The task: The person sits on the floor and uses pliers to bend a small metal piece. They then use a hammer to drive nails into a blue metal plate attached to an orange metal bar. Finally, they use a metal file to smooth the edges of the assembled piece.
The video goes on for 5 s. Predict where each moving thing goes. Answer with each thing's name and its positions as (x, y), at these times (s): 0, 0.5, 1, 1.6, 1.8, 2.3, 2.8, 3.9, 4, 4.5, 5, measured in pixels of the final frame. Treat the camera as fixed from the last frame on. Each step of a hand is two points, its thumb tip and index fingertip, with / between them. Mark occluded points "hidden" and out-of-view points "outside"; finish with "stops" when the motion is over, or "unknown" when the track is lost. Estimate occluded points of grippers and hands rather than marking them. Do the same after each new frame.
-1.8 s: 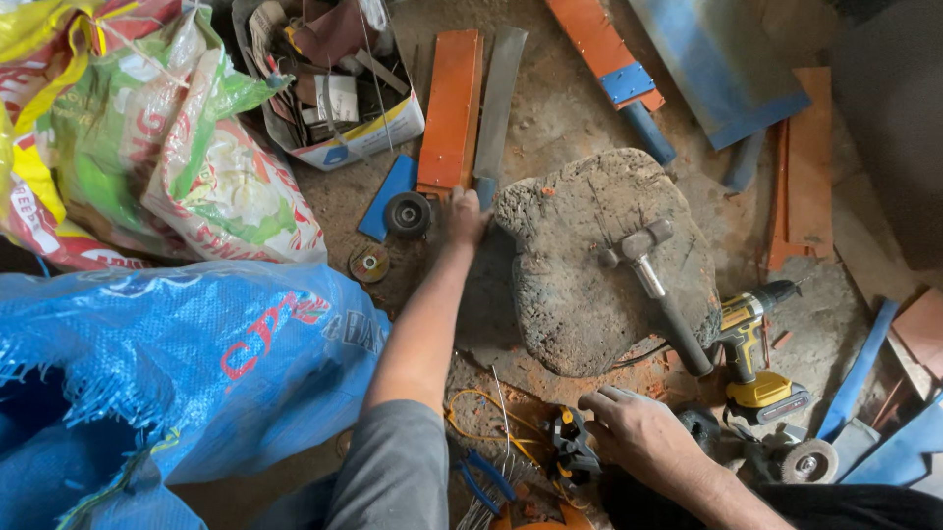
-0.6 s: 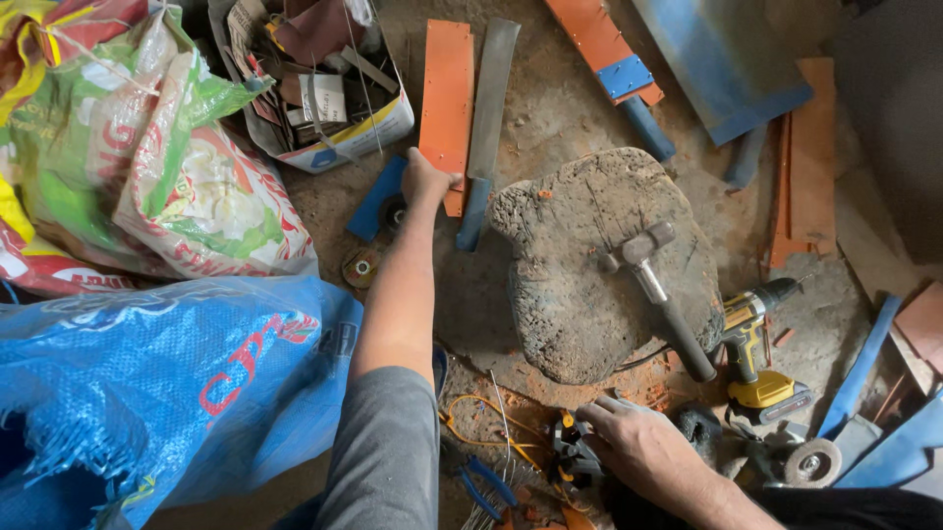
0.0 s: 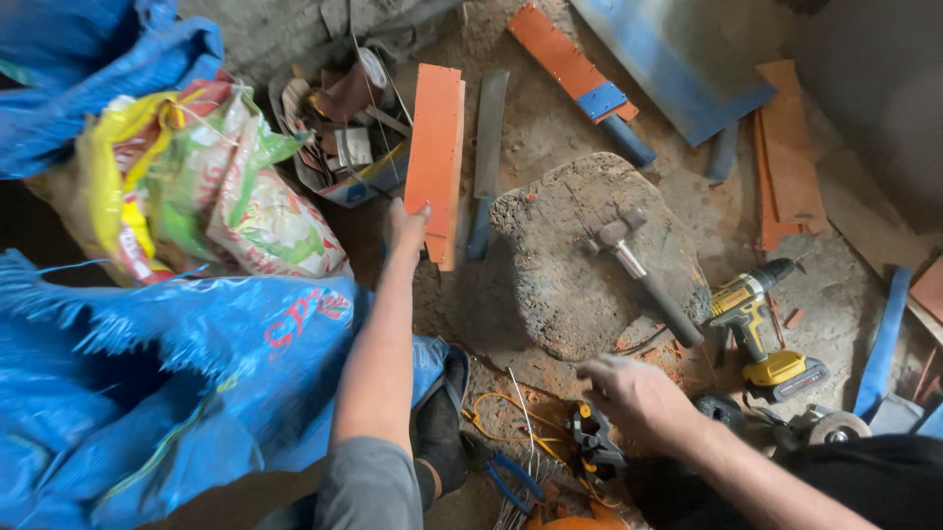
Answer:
orange riveted sheath panel: (433, 159) (506, 188) (470, 259) (472, 303) (479, 321) (484, 339) (497, 337) (511, 329) (503, 328) (454, 323) (417, 343)
plain orange backing panel: (457, 169) (550, 188) (524, 257) (509, 285) (556, 273) (501, 335) (512, 338) (519, 333) (516, 331) (445, 346) (367, 363)
left hand: (430, 207)/(418, 203) (518, 298)/(517, 272) (579, 389)/(488, 294) (541, 413)/(491, 316) (528, 433)/(502, 318) (514, 446)/(525, 324) (521, 455)/(541, 337) (542, 417)/(529, 330) (539, 405)/(513, 320) (437, 397)/(467, 316) (359, 388)/(455, 328)
right hand: (586, 395)/(582, 374) (554, 346)/(555, 301) (563, 420)/(558, 376) (585, 425)/(565, 370) (625, 411)/(609, 356) (547, 478)/(533, 406) (547, 476)/(555, 368) (561, 447)/(548, 361) (556, 443)/(544, 360) (553, 471)/(526, 400) (555, 500)/(535, 400)

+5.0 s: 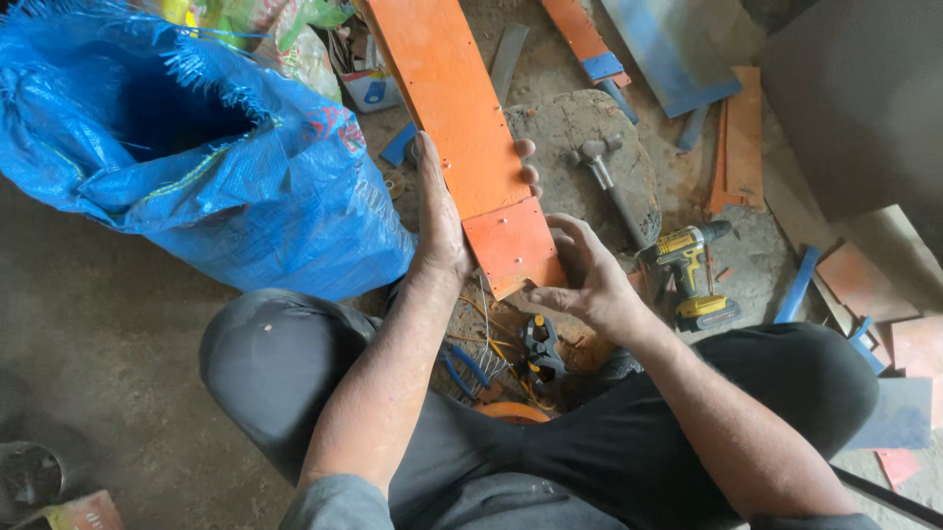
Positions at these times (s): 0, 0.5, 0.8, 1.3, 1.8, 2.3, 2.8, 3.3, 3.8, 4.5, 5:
orange riveted sheath panel: (463, 130) (454, 121) (450, 122) (449, 126) (515, 125) (516, 115) (560, 113) (456, 132) (452, 138) (473, 172) (480, 192)
plain orange backing panel: (420, 125) hidden hidden hidden (453, 149) (456, 146) (459, 136) (436, 146) hidden hidden hidden
left hand: (414, 133)/(501, 121) (401, 128)/(493, 113) (395, 127)/(487, 108) (393, 129)/(487, 104) (404, 140)/(448, 109) (414, 145)/(451, 118) (417, 149)/(486, 127) (445, 143)/(493, 126) (480, 169)/(502, 129) (479, 167)/(490, 149) (461, 159)/(458, 166)
right hand: (534, 297)/(537, 221) (538, 289)/(556, 215) (538, 287)/(557, 216) (540, 286)/(557, 223) (572, 267)/(558, 242) (582, 253)/(576, 254) (579, 246)/(582, 200) (540, 284)/(558, 216) (547, 278)/(551, 219) (578, 241)/(558, 212) (552, 342)/(559, 338)

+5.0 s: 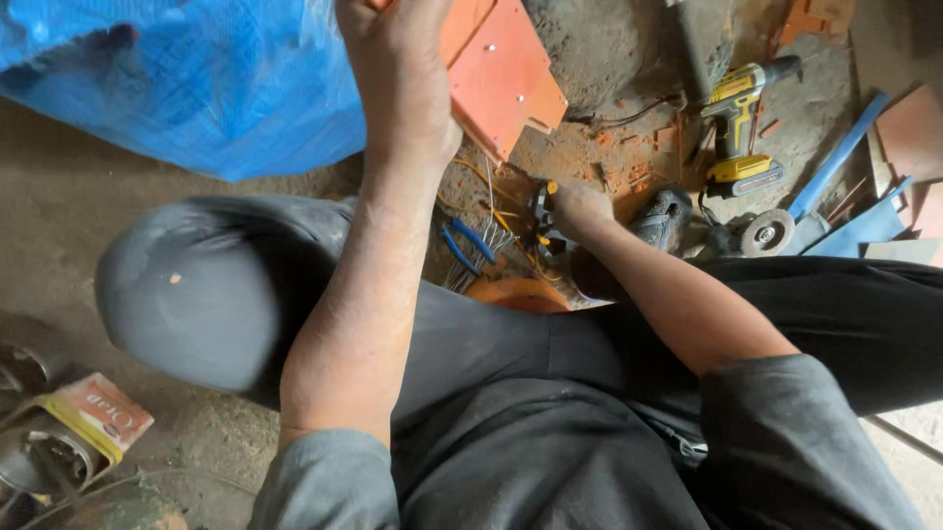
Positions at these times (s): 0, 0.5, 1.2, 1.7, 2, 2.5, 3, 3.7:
orange riveted sheath panel: (474, 37) (466, 12) outside outside outside outside outside outside
black and yellow bar clamp: (548, 224) (550, 225) (660, 152) (760, 157) (729, 167) (733, 182) (716, 188) (762, 113)
right hand: (553, 222)/(559, 216) (533, 252)/(572, 215) (672, 113)/(645, 100) (649, 179)/(733, 68) (633, 172)/(725, 82) (643, 178)/(727, 105) (641, 174)/(714, 105) (744, 106)/(704, 97)

